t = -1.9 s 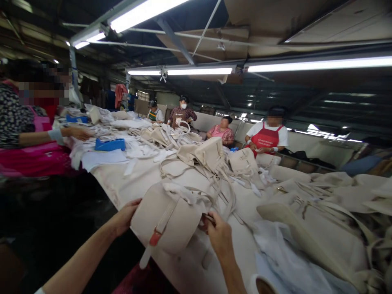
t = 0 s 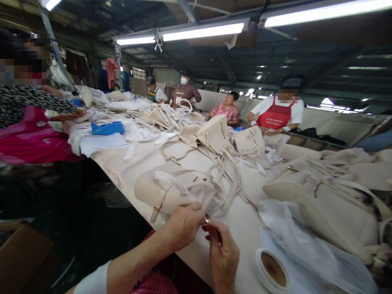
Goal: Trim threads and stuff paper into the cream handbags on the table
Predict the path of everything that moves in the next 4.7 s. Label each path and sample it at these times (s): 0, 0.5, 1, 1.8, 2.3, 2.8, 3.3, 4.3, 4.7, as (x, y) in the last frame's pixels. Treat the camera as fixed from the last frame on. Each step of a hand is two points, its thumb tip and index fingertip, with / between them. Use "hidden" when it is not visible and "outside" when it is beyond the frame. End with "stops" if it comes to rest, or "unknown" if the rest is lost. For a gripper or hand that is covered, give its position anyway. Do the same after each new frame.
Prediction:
left hand: (202, 219)/(201, 227) (203, 220)/(203, 225) (200, 229)/(201, 232) (200, 223)/(199, 234) (203, 220)/(202, 230) (202, 221)/(201, 230) (202, 224)/(202, 233) (196, 230)/(201, 238) (195, 232)/(200, 238)
right hand: (211, 227)/(206, 225) (214, 226)/(208, 226) (208, 226)/(204, 234) (207, 226)/(204, 229) (210, 239)/(205, 249) (208, 226)/(205, 224) (210, 226)/(206, 228) (206, 227)/(201, 231) (205, 229)/(201, 231)

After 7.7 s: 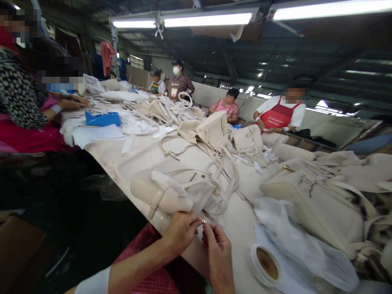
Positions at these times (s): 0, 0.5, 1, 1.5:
left hand: (199, 222)/(201, 233) (202, 220)/(203, 231) (199, 227)/(203, 233) (177, 242)/(190, 250)

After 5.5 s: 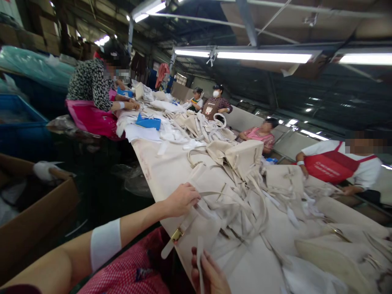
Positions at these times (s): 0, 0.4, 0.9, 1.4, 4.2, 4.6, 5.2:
cream handbag with buckle strap: (201, 216) (198, 205) (192, 215) (190, 214) hidden (193, 219) (191, 217)
left hand: (198, 200)/(200, 203) (205, 203)/(202, 205) (187, 223)/(197, 227) (185, 230)/(184, 227) unknown
right hand: (194, 248)/(194, 245) (198, 208)/(203, 207) (185, 238)/(178, 237) (181, 237)/(184, 228) unknown

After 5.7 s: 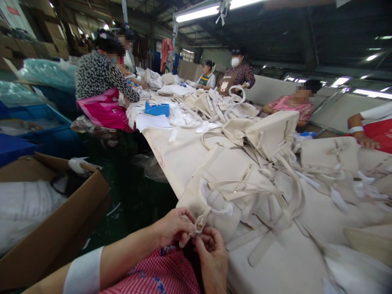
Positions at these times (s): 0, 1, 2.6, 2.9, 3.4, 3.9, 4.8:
cream handbag with buckle strap: (208, 202) (209, 203) (212, 208) (212, 201) (224, 190) (221, 193) (220, 192)
left hand: (196, 232)/(192, 220) (198, 243)/(196, 241) (209, 233)/(205, 233) (227, 215)/(222, 215) (240, 199)/(234, 201) (224, 214)/(219, 216) (223, 212)/(218, 215)
right hand: (194, 234)/(200, 232) (197, 235)/(201, 229) (186, 248)/(186, 239) (196, 251)/(192, 240) (228, 246)/(223, 260) outside outside

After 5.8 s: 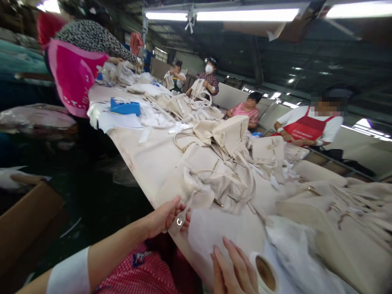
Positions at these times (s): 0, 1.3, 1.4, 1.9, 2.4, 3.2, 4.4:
white tissue paper sheet: (211, 235) (162, 241) (158, 241) (159, 212) (163, 213) (181, 212) (198, 221)
left hand: (183, 195)/(190, 213) (180, 212)/(183, 202) (180, 217)/(183, 204) (175, 221)/(171, 209) (167, 227)/(170, 230) (195, 200)/(198, 206) (203, 210)/(196, 212)

